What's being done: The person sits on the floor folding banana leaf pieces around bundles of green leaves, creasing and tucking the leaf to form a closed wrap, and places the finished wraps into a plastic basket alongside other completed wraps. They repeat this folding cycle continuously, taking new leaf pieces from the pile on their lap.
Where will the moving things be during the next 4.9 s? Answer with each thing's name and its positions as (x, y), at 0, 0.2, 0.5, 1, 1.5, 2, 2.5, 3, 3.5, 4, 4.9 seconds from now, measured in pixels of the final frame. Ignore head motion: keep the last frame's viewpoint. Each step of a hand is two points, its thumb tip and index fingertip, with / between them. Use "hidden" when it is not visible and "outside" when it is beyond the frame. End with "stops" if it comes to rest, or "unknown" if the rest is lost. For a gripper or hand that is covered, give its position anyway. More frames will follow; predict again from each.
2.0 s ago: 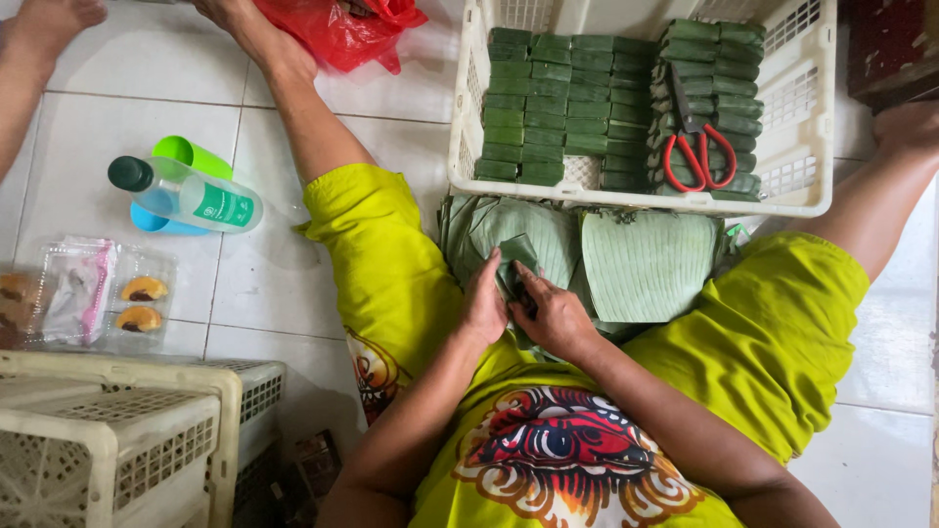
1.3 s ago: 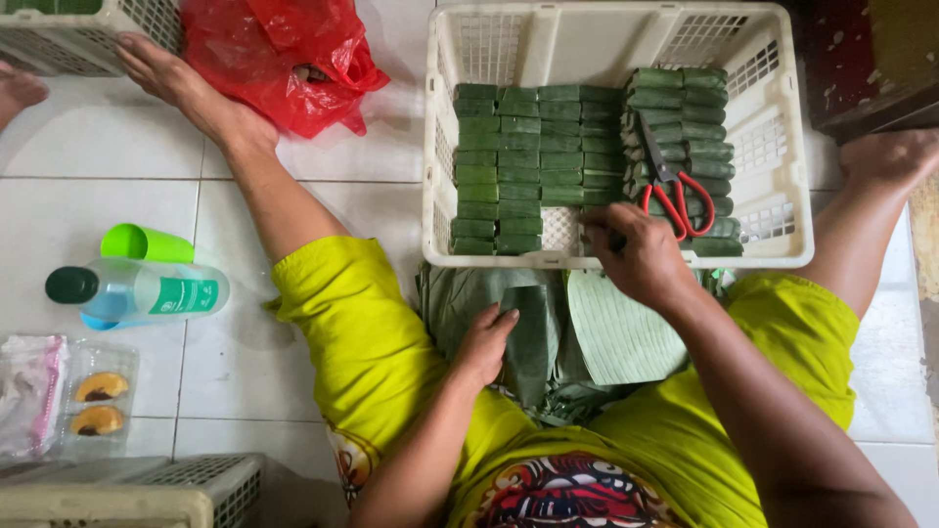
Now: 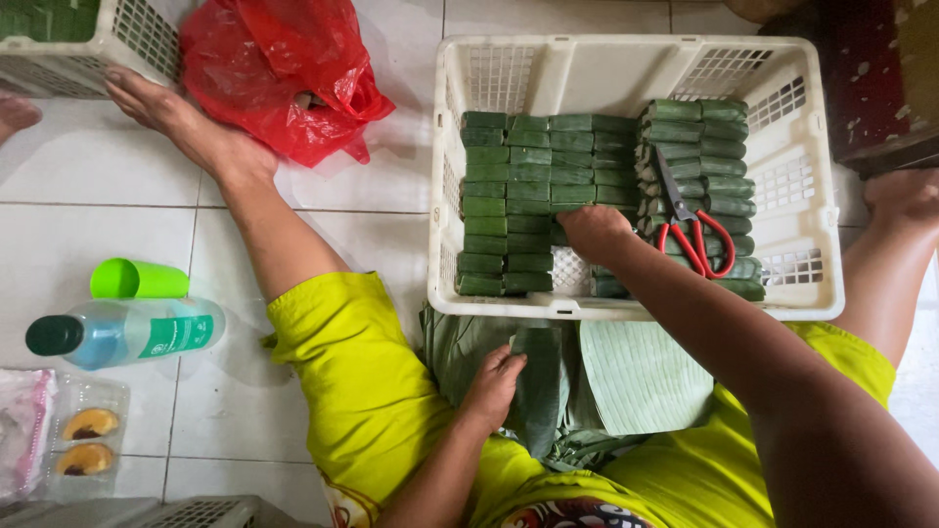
rounded banana leaf piece: (538, 381) (538, 383) (540, 384) (541, 380) (537, 353) (555, 365) (544, 371) (547, 385) (547, 383) (543, 407) (623, 333)
small green leaf roll: (563, 232) (564, 234) (563, 235) (582, 258) (545, 377) hidden hidden hidden hidden hidden hidden
rectangular banana leaf sheet: (643, 377) (643, 377) (643, 377) (643, 377) (643, 377) (643, 377) (643, 377) (643, 377) (643, 377) (643, 377) (624, 384)
small dark green stapler: hidden hidden hidden (624, 247) (581, 374) (600, 393) (595, 395) (590, 397) (585, 399) (588, 412) (660, 358)
left hand: (527, 351)/(531, 353) (529, 350)/(527, 360) (530, 353)/(534, 359) (529, 345)/(531, 344) (536, 352)/(540, 346) (541, 359)/(555, 353) (540, 364)/(547, 361) (526, 363)/(547, 359) (547, 386)/(542, 379) (553, 406)/(550, 398) (547, 339)/(536, 346)
right hand: (570, 228)/(562, 219) (574, 234)/(567, 223) (571, 232)/(562, 218) (596, 276)/(589, 243) (558, 378)/(556, 356) (574, 385)/(583, 376) (559, 413)/(561, 386) (558, 413)/(570, 392) (556, 404)/(566, 379) (562, 429)/(556, 399) (628, 345)/(633, 326)

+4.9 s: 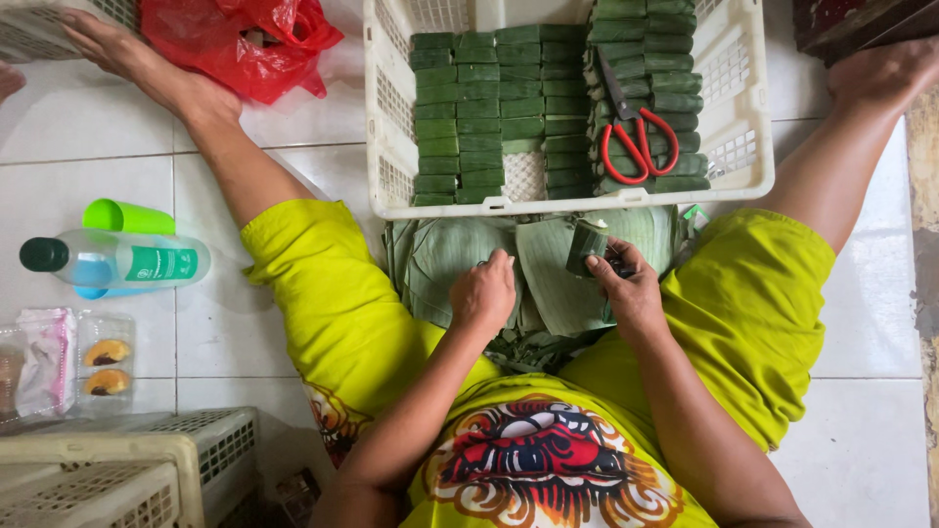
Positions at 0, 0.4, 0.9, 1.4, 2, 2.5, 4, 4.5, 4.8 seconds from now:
rounded banana leaf piece: (587, 248) (569, 252) (584, 249) (543, 282) hidden hidden hidden hidden hidden
rectangular banana leaf sheet: (565, 279) (560, 283) (561, 274) (517, 290) (526, 313) (498, 309) (491, 367) (516, 382) (515, 396)
small dark green stapler: (622, 268) (593, 292) (604, 293) (578, 314) (573, 314) (558, 326) hidden (567, 340) (570, 359)
left hand: (513, 258)/(504, 267) (536, 272)/(534, 279) (530, 259)/(523, 259) (488, 276)/(505, 265) (537, 313)/(536, 294) (525, 308)/(521, 282) (510, 336)/(503, 290) (520, 317)/(520, 309) (505, 323)/(515, 317)
right hand: (590, 258)/(598, 241) (574, 259)/(578, 245) (590, 262)/(593, 245) (557, 292)/(553, 274) (544, 317)/(534, 305) (531, 325)/(531, 292) (550, 335)/(555, 318) (531, 311)/(531, 306) (542, 309)/(541, 313)

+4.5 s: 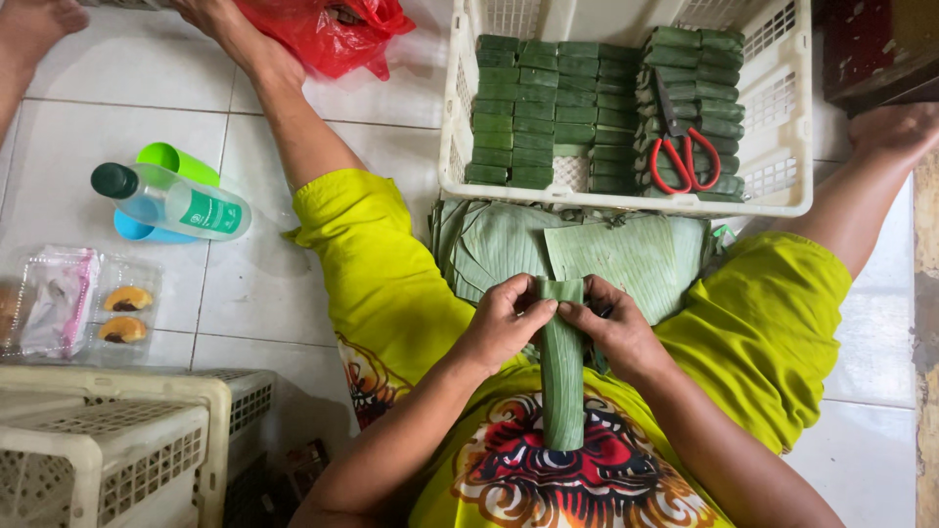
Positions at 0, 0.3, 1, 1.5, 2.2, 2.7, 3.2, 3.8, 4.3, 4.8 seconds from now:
rectangular banana leaf sheet: (562, 364) (559, 379) (565, 385) (563, 389) (525, 376) (513, 397) (501, 397) (548, 318) (570, 366) (557, 385)
small dark green stapler: (599, 337) (597, 358) hidden hidden hidden (567, 370) (595, 355) (626, 338) (628, 362) (599, 345)
left hand: (554, 311)/(554, 304) (541, 314)/(551, 309) (546, 314)/(556, 316) (567, 331)/(559, 325) (539, 311)/(547, 325) (560, 341)/(545, 338) (548, 340)/(537, 342) (507, 298)/(549, 289) (574, 344)/(573, 319) (548, 350)/(555, 341)
right hand: (566, 306)/(564, 302) (574, 307)/(571, 312) (581, 333)/(580, 325) (579, 330)/(581, 322) (568, 358)/(560, 336) (552, 386)/(565, 340) (544, 376)/(558, 352) (596, 337)/(598, 303) (600, 338)/(597, 326) (572, 341)/(568, 332)

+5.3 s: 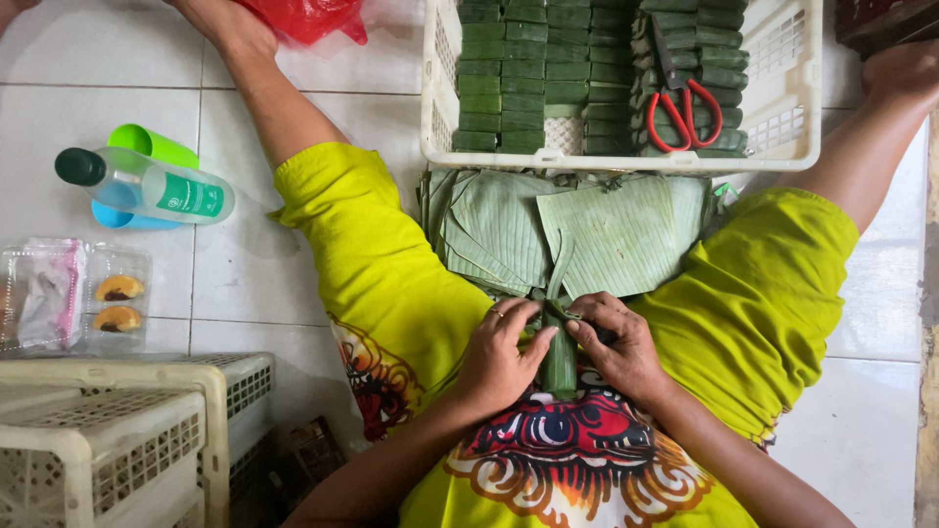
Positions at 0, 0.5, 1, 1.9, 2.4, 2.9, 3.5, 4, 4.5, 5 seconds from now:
rectangular banana leaf sheet: (559, 352) (561, 358) (534, 333) (522, 360) (500, 325) hidden hidden hidden hidden hidden
rounded banana leaf piece: (497, 224) (497, 224) (497, 224) (497, 224) (497, 224) (493, 218) (512, 234) (540, 259) (542, 269) (534, 271)
small dark green stapler: (592, 326) (586, 339) (579, 352) (554, 340) (551, 300) (553, 302) (555, 304) (570, 301) (584, 299) hidden
left hand: (555, 329)/(538, 303) (563, 320)/(557, 317) (535, 288)/(544, 296) (542, 316)/(540, 315) (496, 284)/(507, 283) unknown
right hand: (571, 327)/(570, 316) (579, 320)/(578, 317) (574, 316)/(566, 299) (542, 354)/(566, 331) (560, 313)/(556, 285) (481, 251)/(490, 233) (529, 266)/(529, 273) (559, 271)/(563, 263) (558, 271)/(564, 264) (563, 265)/(571, 254)

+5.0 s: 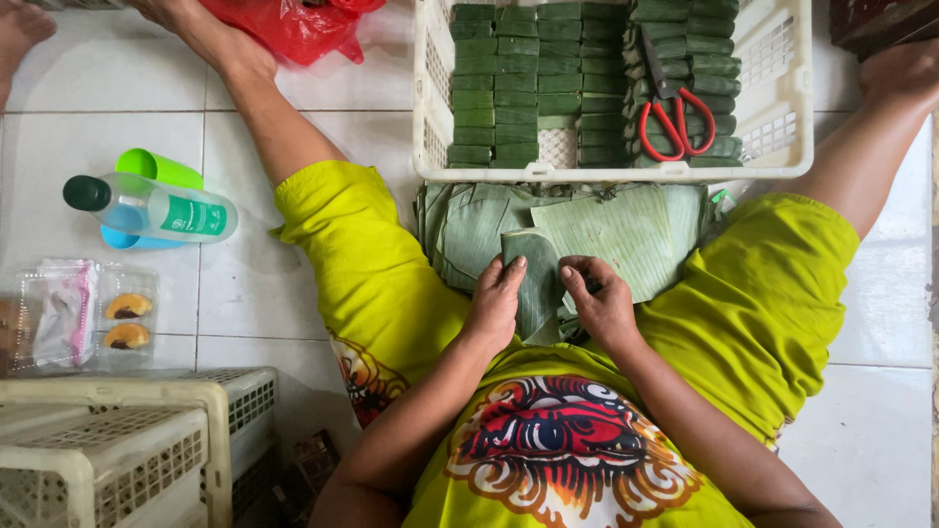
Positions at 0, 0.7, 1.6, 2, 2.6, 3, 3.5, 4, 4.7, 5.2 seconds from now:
rounded banana leaf piece: (531, 282) (524, 262) (530, 270) (535, 274) (538, 276) (538, 274) (528, 260) (523, 252) (545, 270) (529, 282)
small green leaf roll: (559, 85) (559, 85) (550, 127) (551, 130) (551, 109) (557, 111) (567, 123) (534, 278) hidden hidden
left hand: (522, 258)/(528, 257) (534, 262)/(545, 257) (537, 284)/(547, 280) (543, 286)/(552, 282) (545, 291)/(555, 286) (543, 288)/(554, 287) (535, 267)/(538, 266) (525, 253)/(535, 255) (540, 265)/(557, 264) (535, 273)/(542, 269)
right hand: (562, 274)/(569, 263) (535, 304)/(541, 270) (566, 119)/(564, 115) (557, 143)/(559, 119) (559, 102)/(554, 94) (556, 125)/(555, 94) (571, 142)/(564, 114) (533, 287)/(533, 261) (557, 274)/(572, 258) (544, 311)/(542, 284)

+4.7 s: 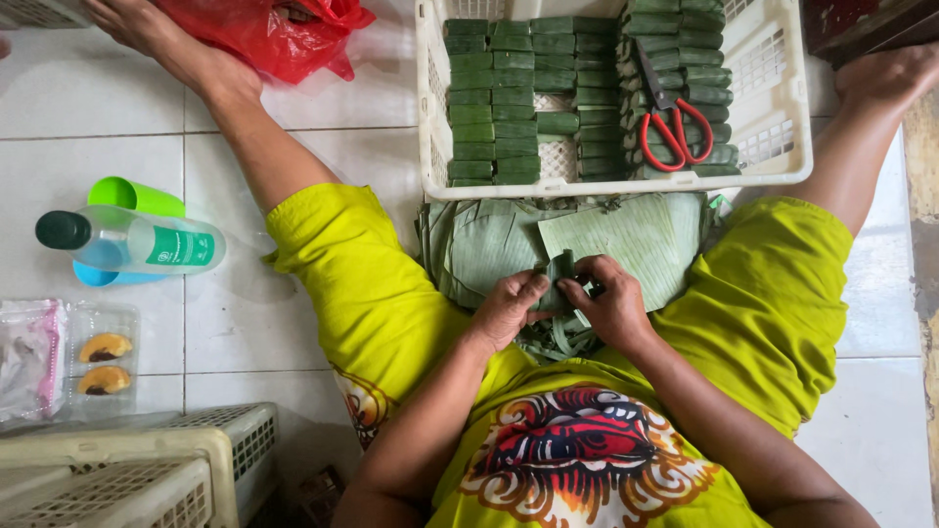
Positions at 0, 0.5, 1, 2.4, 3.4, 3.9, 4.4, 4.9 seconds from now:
rounded banana leaf piece: (555, 283) (540, 297) (547, 291) (589, 248) (566, 264) (635, 234) (767, 223) (645, 237)
rectangular banana leaf sheet: hidden hidden hidden (569, 262) (556, 266) (583, 263) (628, 257) (598, 251)
small dark green stapler: hidden hidden hidden (625, 267) (602, 275) (648, 289) (752, 287) (646, 292)
left hand: (544, 277)/(560, 275) (538, 285)/(546, 281) (545, 296)/(551, 283) (538, 264)/(520, 270) (506, 275)/(485, 251) (540, 255)/(533, 259) (603, 247)/(597, 252) (595, 244)/(595, 252)
right hand: (562, 285)/(576, 268) (554, 323)/(552, 297) (560, 300)/(564, 293) (601, 253)/(600, 237) (572, 263)/(571, 252) (648, 242)/(646, 229) (775, 235)/(782, 219) (660, 247)/(655, 228)

